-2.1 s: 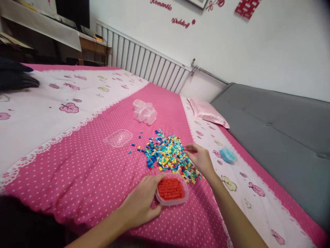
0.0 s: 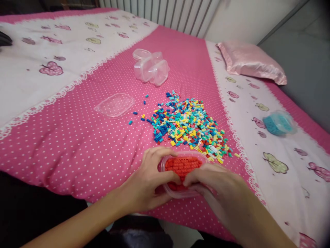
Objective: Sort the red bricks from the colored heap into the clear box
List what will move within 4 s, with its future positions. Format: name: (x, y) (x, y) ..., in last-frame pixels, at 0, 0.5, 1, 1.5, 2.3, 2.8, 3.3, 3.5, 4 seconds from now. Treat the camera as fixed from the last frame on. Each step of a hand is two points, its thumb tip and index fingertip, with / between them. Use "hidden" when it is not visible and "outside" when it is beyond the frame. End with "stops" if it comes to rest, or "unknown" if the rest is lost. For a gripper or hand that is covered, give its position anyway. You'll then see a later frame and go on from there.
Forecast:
left hand: (175, 188)/(180, 182) (174, 185)/(181, 183) (169, 180)/(179, 185) (166, 177)/(176, 181) (169, 179)/(178, 171) (168, 178)/(178, 171) (167, 179)/(178, 170) stops
right hand: (195, 179)/(187, 191) (211, 174)/(203, 181) (237, 146)/(236, 146) (234, 139)/(227, 137) (219, 140)/(209, 135) (220, 139)/(213, 134) (201, 142)/(206, 128) (206, 140)/(206, 132) (225, 138)/(217, 135)

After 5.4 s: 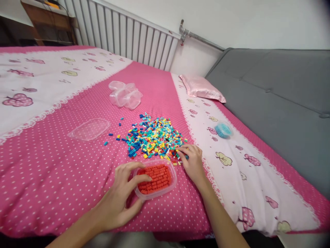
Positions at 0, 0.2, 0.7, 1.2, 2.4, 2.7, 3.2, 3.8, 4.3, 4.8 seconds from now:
small red brick: hidden hidden hidden (178, 150) (156, 188) (157, 192) hidden hidden hidden hidden
left hand: (139, 192)/(150, 181) (140, 192)/(150, 181) (140, 192)/(149, 180) (140, 194)/(148, 181) (142, 199)/(152, 188) (140, 198)/(150, 195) (141, 198)/(150, 196) (141, 199)/(150, 196) (141, 198)/(151, 196) (141, 198)/(155, 191)
right hand: (178, 151)/(175, 151) (181, 149)/(176, 147) (179, 153)/(175, 151) (179, 149)/(178, 150) (159, 187)/(155, 189) (161, 188)/(158, 194) (160, 189)/(157, 197) (164, 187)/(159, 199) (165, 186)/(161, 198) (165, 186)/(161, 197)

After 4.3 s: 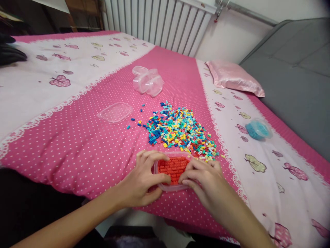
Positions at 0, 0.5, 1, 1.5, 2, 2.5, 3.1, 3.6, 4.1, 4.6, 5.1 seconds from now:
left hand: (159, 182)/(169, 182) (159, 182)/(174, 179) (159, 182)/(174, 177) (164, 190)/(171, 169) (159, 143)/(163, 141) (169, 143)/(173, 137) (169, 144)/(169, 143) (168, 143)/(167, 141) (167, 143)/(167, 141) (165, 139)/(167, 128) (165, 139)/(166, 133)
right hand: (184, 176)/(180, 187) (185, 176)/(180, 186) (184, 177)/(178, 187) (191, 168)/(187, 175) (201, 158)/(193, 156) (199, 153)/(194, 150) (194, 152)/(194, 144) (198, 152)/(193, 150) (203, 158)/(198, 150) (204, 154)/(202, 146) (207, 143)/(208, 136)

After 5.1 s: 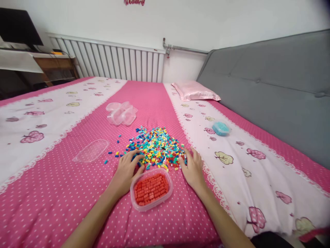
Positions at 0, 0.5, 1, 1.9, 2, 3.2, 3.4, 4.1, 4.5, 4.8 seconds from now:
small red brick: hidden hidden hidden (170, 137) (170, 136) (158, 194) (157, 202) hidden hidden hidden
left hand: (143, 165)/(144, 158) (146, 165)/(147, 158) (145, 165)/(146, 159) (142, 165)/(143, 158) (141, 165)/(143, 157) (150, 218)/(152, 205) (150, 218)/(153, 204) (147, 212)/(152, 205) (147, 210)/(152, 202) (144, 206)/(151, 200)
right hand: (181, 156)/(182, 149) (164, 151)/(169, 142) (167, 138)/(163, 135) (165, 136)/(167, 131) (165, 136)/(167, 133) (161, 193)/(157, 198) (159, 197)/(159, 203) (161, 196)/(160, 203) (170, 177)/(168, 183) (186, 157)/(184, 153)

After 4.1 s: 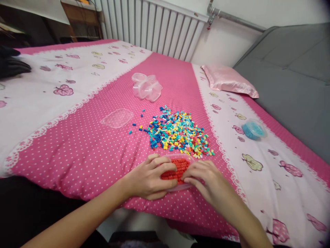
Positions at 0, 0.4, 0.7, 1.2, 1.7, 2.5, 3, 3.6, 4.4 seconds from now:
left hand: (170, 187)/(176, 183) (169, 185)/(175, 180) (168, 181)/(175, 178) (168, 181)/(176, 177) (168, 179)/(176, 177) (167, 181)/(175, 177) (169, 184)/(175, 178) stops
right hand: (185, 177)/(183, 183) (201, 163)/(196, 167) (212, 148)/(208, 143) (206, 143)/(202, 139) (203, 141)/(200, 141) (197, 140)/(190, 138) (199, 139)/(197, 137) (201, 140)/(196, 140) (201, 141)/(200, 137)

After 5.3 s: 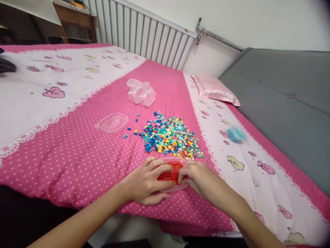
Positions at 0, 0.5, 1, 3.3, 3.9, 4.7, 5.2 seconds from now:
small red brick: hidden hidden hidden (198, 154) (196, 155) (184, 179) (183, 182)
left hand: (168, 193)/(176, 184) (168, 194)/(174, 184) (168, 193)/(176, 184) (160, 187)/(163, 186) (164, 185)/(167, 182) (179, 199)/(186, 180) (178, 197)/(180, 181)
right hand: (189, 179)/(182, 188) (186, 179)/(182, 183) (185, 179)/(181, 185) (201, 156)/(199, 155) (199, 154)/(195, 156) (186, 174)/(186, 178) (188, 179)/(182, 180)

